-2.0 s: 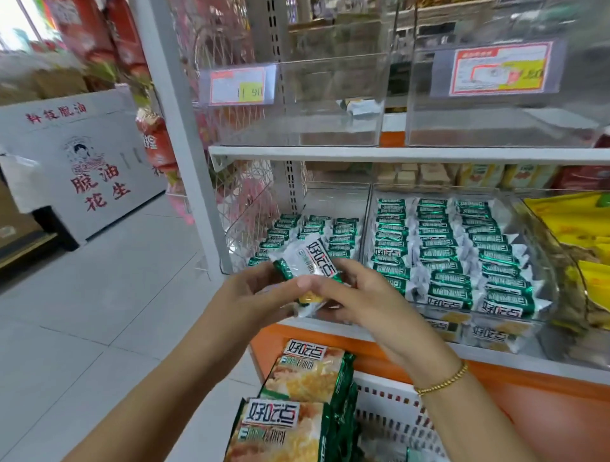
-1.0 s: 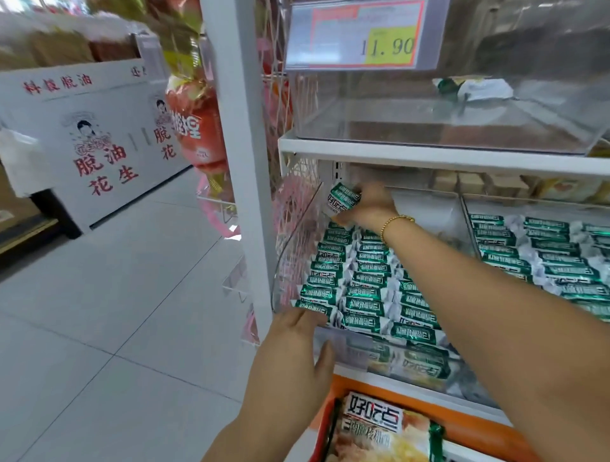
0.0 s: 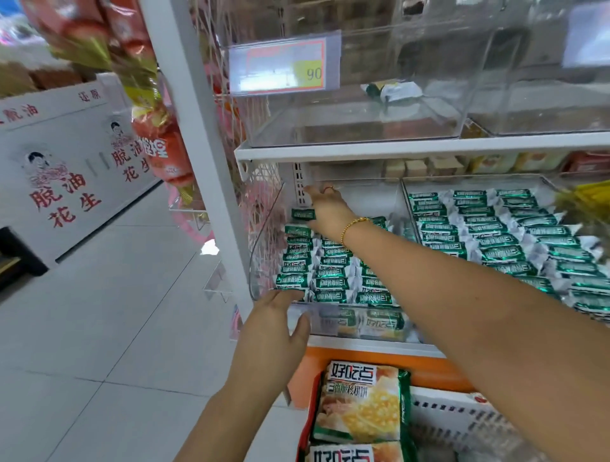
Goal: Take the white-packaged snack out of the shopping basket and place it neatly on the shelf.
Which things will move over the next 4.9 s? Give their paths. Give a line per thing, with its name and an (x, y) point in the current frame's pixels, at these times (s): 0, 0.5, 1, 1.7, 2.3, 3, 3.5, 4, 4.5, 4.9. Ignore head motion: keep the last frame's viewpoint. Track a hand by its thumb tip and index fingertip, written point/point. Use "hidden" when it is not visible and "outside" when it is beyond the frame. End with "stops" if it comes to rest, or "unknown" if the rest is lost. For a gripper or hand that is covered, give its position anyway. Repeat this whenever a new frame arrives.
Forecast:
white and green snack packets: hidden hidden hidden (423, 461) outside (522, 432) (474, 369) (428, 321) (356, 299) (338, 259)
left hand: (304, 305)/(303, 279) (385, 421)/(365, 440) outside outside/(378, 457) outside (483, 438)/(436, 394) (438, 339)/(428, 342) (398, 304)/(372, 301) (367, 317)/(358, 296) (329, 270)/(305, 257)
right hand: (316, 222)/(307, 188) (367, 332)/(400, 338) outside outside outside (530, 449)/(500, 397) (512, 393)/(468, 347) (455, 326)/(434, 296) (352, 296)/(350, 265) (330, 266)/(328, 262)

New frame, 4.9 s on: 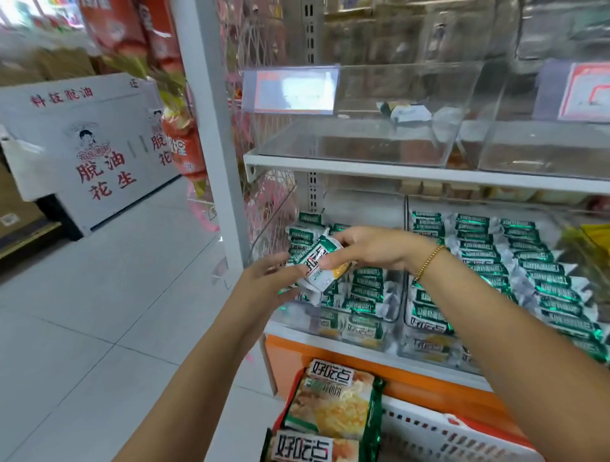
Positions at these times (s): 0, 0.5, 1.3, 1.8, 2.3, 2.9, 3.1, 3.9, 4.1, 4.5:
white and green snack packets: (322, 264) (294, 232) (300, 229) (306, 223) (304, 222) (306, 216) (304, 218) (310, 217) stops
left hand: (312, 273)/(296, 257) (300, 246)/(300, 246) (304, 237)/(305, 238) (307, 223)/(306, 224) (310, 229)/(305, 233) (303, 228)/(301, 230) (309, 235)/(309, 234) (293, 260)/(296, 267) (290, 275)/(288, 287) (290, 286)/(292, 294)
right hand: (314, 269)/(316, 266) (292, 244)/(303, 219) (302, 237)/(309, 216) (309, 234)/(313, 214) (301, 240)/(322, 236) (305, 236)/(314, 204) (305, 236)/(306, 206) (346, 247)/(349, 232) (317, 263)/(320, 236) (309, 238)/(316, 238)

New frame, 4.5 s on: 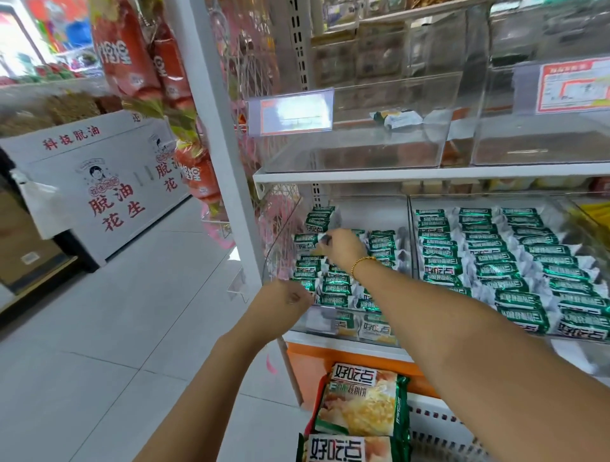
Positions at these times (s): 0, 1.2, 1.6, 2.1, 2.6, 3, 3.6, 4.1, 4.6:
white and green snack packets: hidden hidden hidden outside outside outside outside (519, 457) (510, 444)
left hand: (306, 293)/(309, 301) (298, 312)/(300, 296) (422, 423)/(410, 449) outside outside outside outside outside/(427, 427) (421, 425)/(412, 376)
right hand: (318, 246)/(325, 245) (319, 246)/(341, 224) (406, 371)/(432, 370) outside outside outside outside/(467, 450) (566, 437)/(495, 403) (569, 453)/(497, 413)

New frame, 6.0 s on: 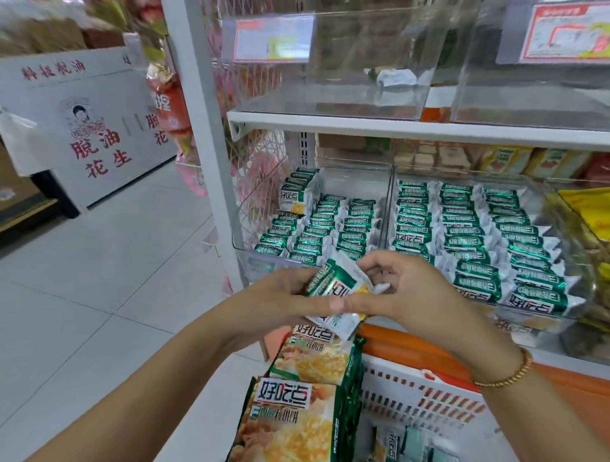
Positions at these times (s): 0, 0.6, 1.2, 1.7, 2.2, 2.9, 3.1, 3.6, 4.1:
white and green snack packets: (340, 292) (279, 227) (286, 209) stops
white and green snack packets: hidden hidden hidden hidden hidden outside outside (391, 443) (376, 435)
left hand: (351, 299)/(354, 287) (268, 225)/(265, 213) (256, 251)/(259, 240) (259, 252)/(262, 238) (314, 329)/(292, 341) (334, 412)/(336, 409) (334, 411)/(333, 406) (334, 409)/(335, 404) (330, 410)/(333, 399)
right hand: (333, 307)/(344, 279) (280, 238)/(277, 226) (273, 217)/(308, 194) (274, 218)/(307, 199) (329, 316)/(344, 314) outside outside (381, 442)/(398, 461) (362, 440)/(380, 450)

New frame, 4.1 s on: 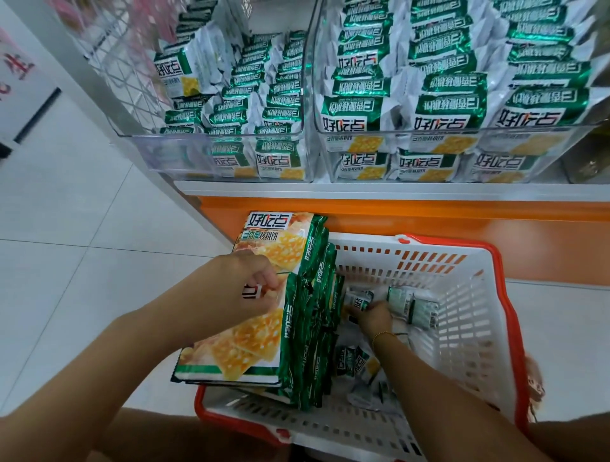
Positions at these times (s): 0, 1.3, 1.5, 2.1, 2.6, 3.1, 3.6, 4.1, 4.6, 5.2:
white and green snack packets: (359, 301) (305, 221) (286, 202) (192, 141) (146, 58) (169, 89) (172, 96) (167, 98) stops
white and green snack packets: hidden hidden hidden hidden hidden hidden hidden hidden (318, 423) (346, 357)
left hand: (280, 299)/(282, 288) (273, 222)/(284, 216) (234, 194)/(247, 206) (169, 144)/(203, 144) (89, 72)/(118, 94) (135, 134)/(135, 117) (133, 136)/(132, 115) (131, 145)/(125, 120) (261, 293)/(253, 294) (282, 318)/(283, 302)
right hand: (346, 307)/(364, 312) (319, 256)/(333, 216) (303, 237)/(330, 212) (147, 133)/(184, 79) (118, 82)/(162, 45) (163, 112)/(171, 54) (150, 99)/(171, 53) (141, 95)/(167, 38) (302, 243)/(338, 249) (346, 353)/(356, 353)

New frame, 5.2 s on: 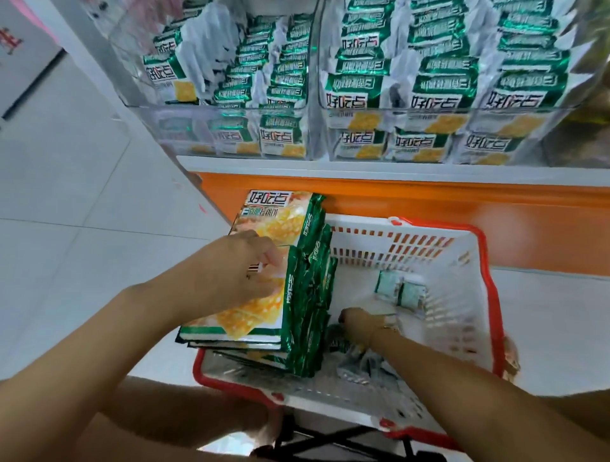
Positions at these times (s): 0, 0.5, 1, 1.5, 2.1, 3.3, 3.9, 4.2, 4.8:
white and green snack packets: (337, 335) (352, 326) (354, 340) (358, 349) (341, 214) (101, 16) (140, 64) stops
left hand: (282, 284)/(284, 269) (282, 286)/(286, 264) (278, 284)/(282, 262) (275, 258)/(278, 252) (320, 237)/(311, 207) (86, 28)/(130, 65) (113, 91)/(115, 88) (140, 98)/(145, 85) (191, 104)/(157, 46)
right hand: (337, 331)/(347, 332) (349, 324)/(362, 318) (352, 341)/(352, 329) (359, 358)/(364, 337) (364, 222)/(341, 193) (127, 38)/(147, 52) (144, 90)/(162, 51) (139, 85)/(149, 33) (175, 34)/(176, 36)

